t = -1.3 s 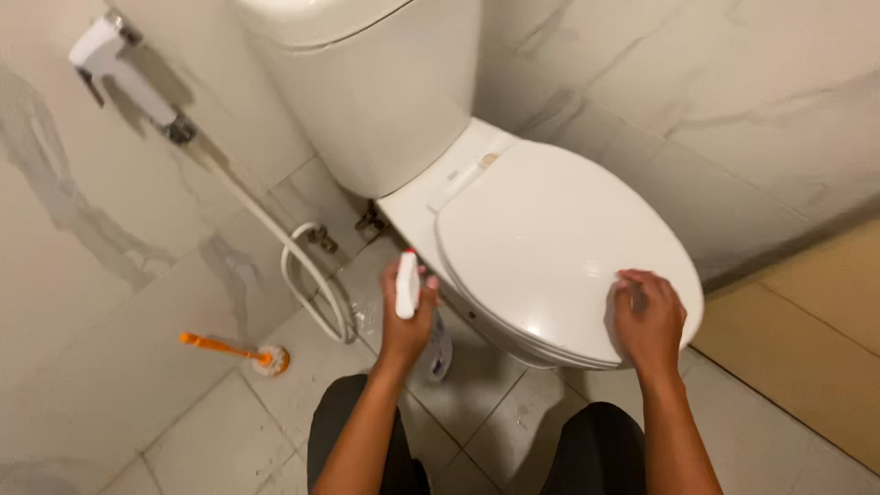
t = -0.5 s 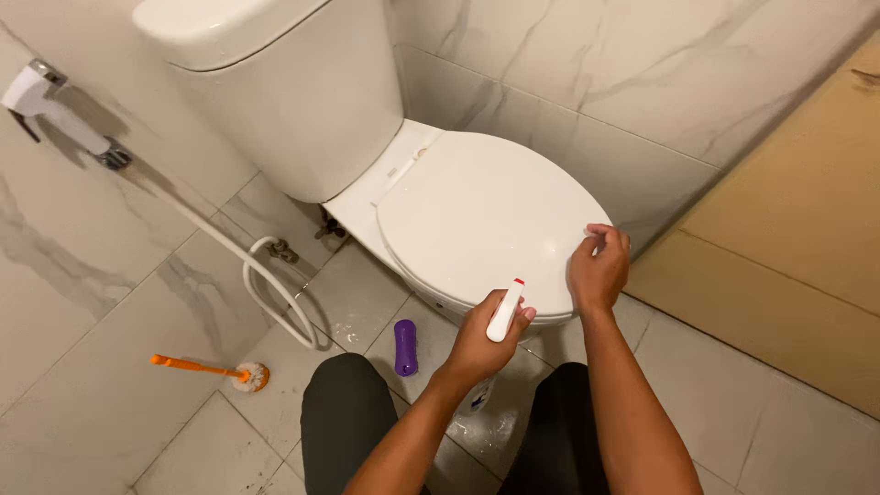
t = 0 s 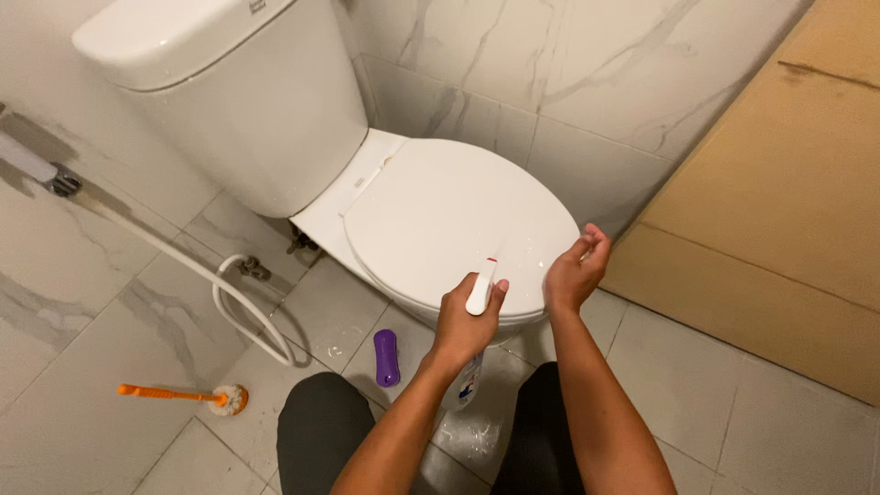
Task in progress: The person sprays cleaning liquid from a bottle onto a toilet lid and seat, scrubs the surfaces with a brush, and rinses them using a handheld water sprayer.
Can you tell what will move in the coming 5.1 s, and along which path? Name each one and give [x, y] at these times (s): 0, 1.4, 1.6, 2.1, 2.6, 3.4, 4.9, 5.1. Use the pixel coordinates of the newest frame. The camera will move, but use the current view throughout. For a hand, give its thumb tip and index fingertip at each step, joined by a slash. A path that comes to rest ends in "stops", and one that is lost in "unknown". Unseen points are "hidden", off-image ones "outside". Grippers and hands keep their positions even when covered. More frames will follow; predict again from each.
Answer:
clear spray bottle with white trigger head and red nozzle: [472, 333] [389, 274] [380, 281] [350, 301] [373, 337] [429, 381] [329, 337] [329, 337]
left hand: [504, 284]/[496, 293] [411, 201]/[407, 217] [401, 206]/[394, 229] [366, 234]/[362, 243] [388, 276]/[386, 287] [468, 341]/[459, 345] [327, 425]/[314, 415] outside
right hand: [590, 240]/[589, 228] [578, 248]/[575, 225] [578, 249]/[575, 226] [581, 248]/[575, 225] [580, 249]/[575, 228] [585, 247]/[578, 229] [490, 368]/[480, 359] [373, 365]/[384, 347]

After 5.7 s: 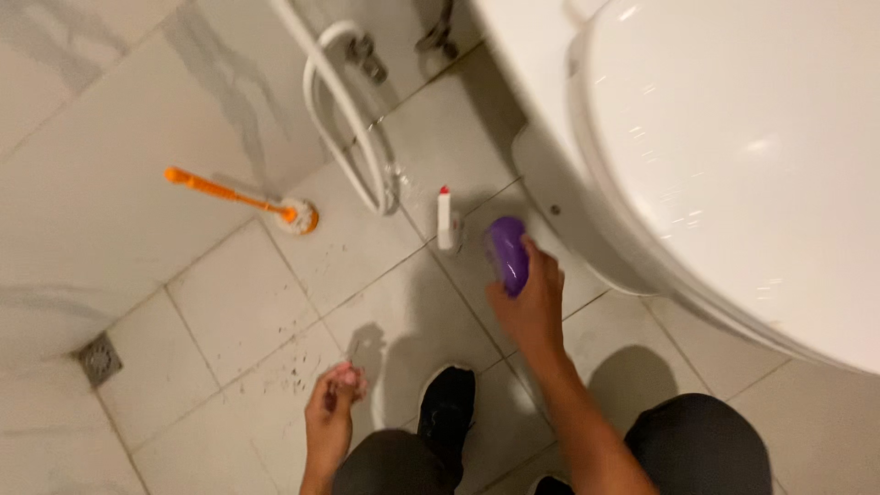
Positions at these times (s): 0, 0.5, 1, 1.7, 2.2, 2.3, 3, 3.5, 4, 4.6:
purple scrub brush: [507, 256] [798, 169] [855, 158] outside outside outside [878, 248] outside outside outside
left hand: [351, 377]/[354, 365] [607, 153]/[608, 114] [699, 145]/[679, 100] [703, 146]/[682, 105] [716, 151]/[691, 112] [718, 151]/[694, 113] [751, 165]/[697, 109] [754, 164]/[702, 107] [760, 166]/[704, 109] [752, 165]/[699, 107]
right hand: [496, 286]/[527, 238] [783, 241]/outside [879, 149]/outside outside outside outside outside outside outside outside

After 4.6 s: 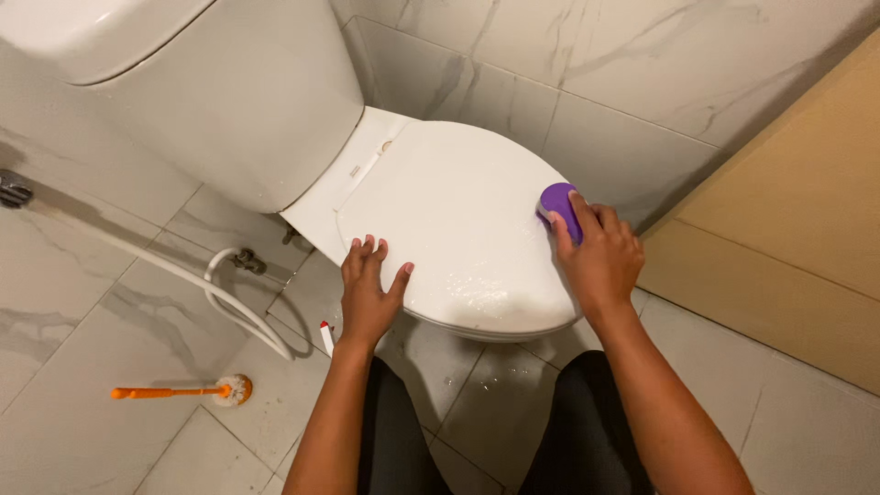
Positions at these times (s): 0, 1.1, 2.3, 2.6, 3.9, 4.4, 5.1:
purple scrub brush: [562, 213] [513, 179] [522, 151] [456, 152] [437, 112] [422, 118] [409, 166]
right hand: [543, 221]/[563, 202] [507, 178]/[527, 160] [507, 156]/[527, 137] [451, 155]/[467, 133] [427, 118]/[442, 100] [411, 123]/[428, 106] [402, 169]/[414, 145]

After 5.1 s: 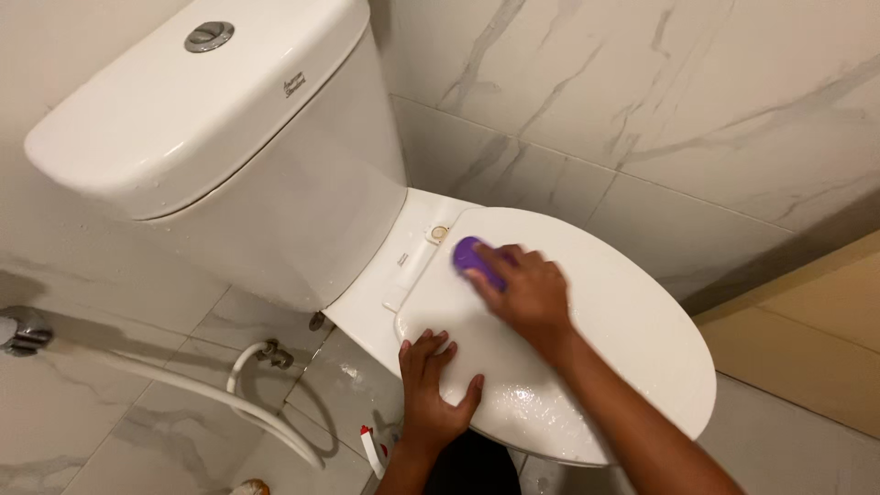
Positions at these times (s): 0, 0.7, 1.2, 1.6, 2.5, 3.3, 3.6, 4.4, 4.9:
purple scrub brush: [480, 264] [544, 241] [570, 258] [604, 272] [607, 374] [595, 427] [672, 381] [582, 450] [512, 437]
left hand: [479, 376]/[456, 350] [480, 379]/[455, 349] [479, 376]/[457, 350] [481, 377]/[457, 350] [466, 411]/[447, 398] [499, 431]/[467, 410] [499, 430]/[467, 410] [498, 431]/[464, 410] [445, 420]/[430, 398]
right hand: [473, 268]/[483, 240] [531, 249]/[544, 225] [560, 261]/[575, 237] [586, 281]/[602, 259] [597, 390]/[605, 359] [588, 439]/[593, 407] [650, 396]/[663, 367] [575, 466]/[581, 426] [507, 449]/[512, 416]

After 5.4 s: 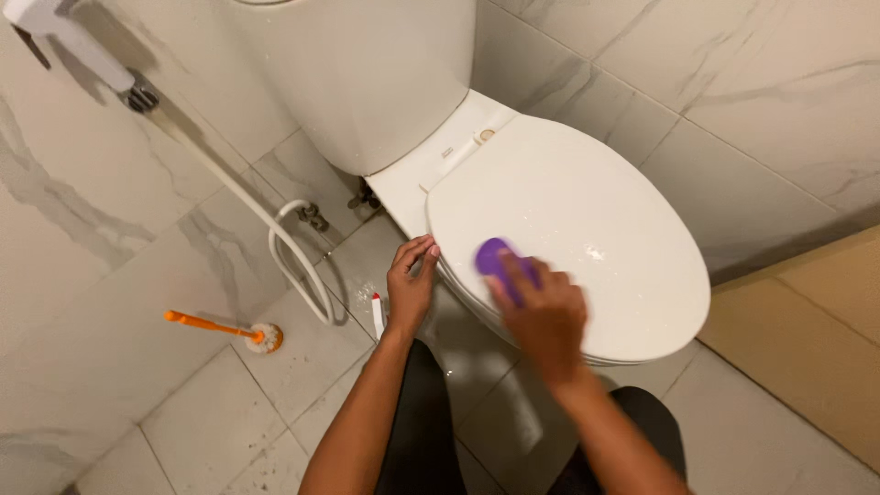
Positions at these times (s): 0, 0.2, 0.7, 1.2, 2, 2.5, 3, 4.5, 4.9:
purple scrub brush: [505, 269] [535, 224] [506, 199] [479, 172] [484, 196] [496, 206] [513, 197] [533, 140] [549, 138]
right hand: [491, 278]/[506, 251] [514, 234]/[534, 214] [494, 210]/[512, 189] [467, 181]/[486, 164] [464, 204]/[482, 185] [477, 215]/[494, 195] [494, 206]/[514, 187] [518, 147]/[535, 126] [535, 149]/[547, 123]

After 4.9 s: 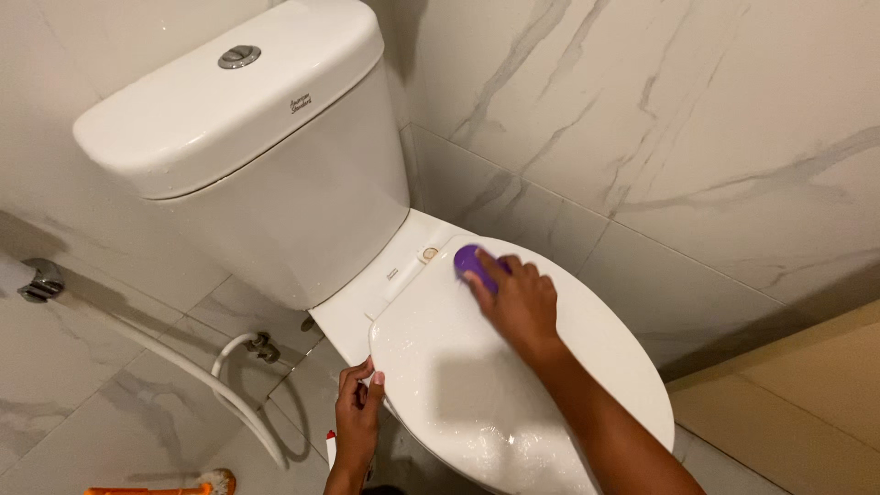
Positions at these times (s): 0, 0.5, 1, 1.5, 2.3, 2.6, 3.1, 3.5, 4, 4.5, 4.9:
purple scrub brush: [477, 269] [479, 253] [496, 245] [509, 243] [571, 306] [520, 360] [549, 388] [576, 402] [565, 450] [526, 478] [519, 444]
left hand: [376, 378]/[378, 366] [378, 378]/[379, 368] [376, 379]/[378, 370] [376, 379]/[378, 370] [378, 379]/[381, 380] [375, 377]/[379, 379] [378, 379]/[380, 379] [378, 383]/[376, 375] [428, 451]/[403, 430] stops
right hand: [465, 282]/[474, 254] [469, 264]/[477, 240] [485, 253]/[494, 232] [497, 252]/[507, 231] [557, 318]/[563, 296] [518, 371]/[520, 339] [546, 400]/[552, 369] [568, 410]/[579, 379] [558, 460]/[567, 425] [518, 494]/[527, 458] [512, 455]/[521, 425]

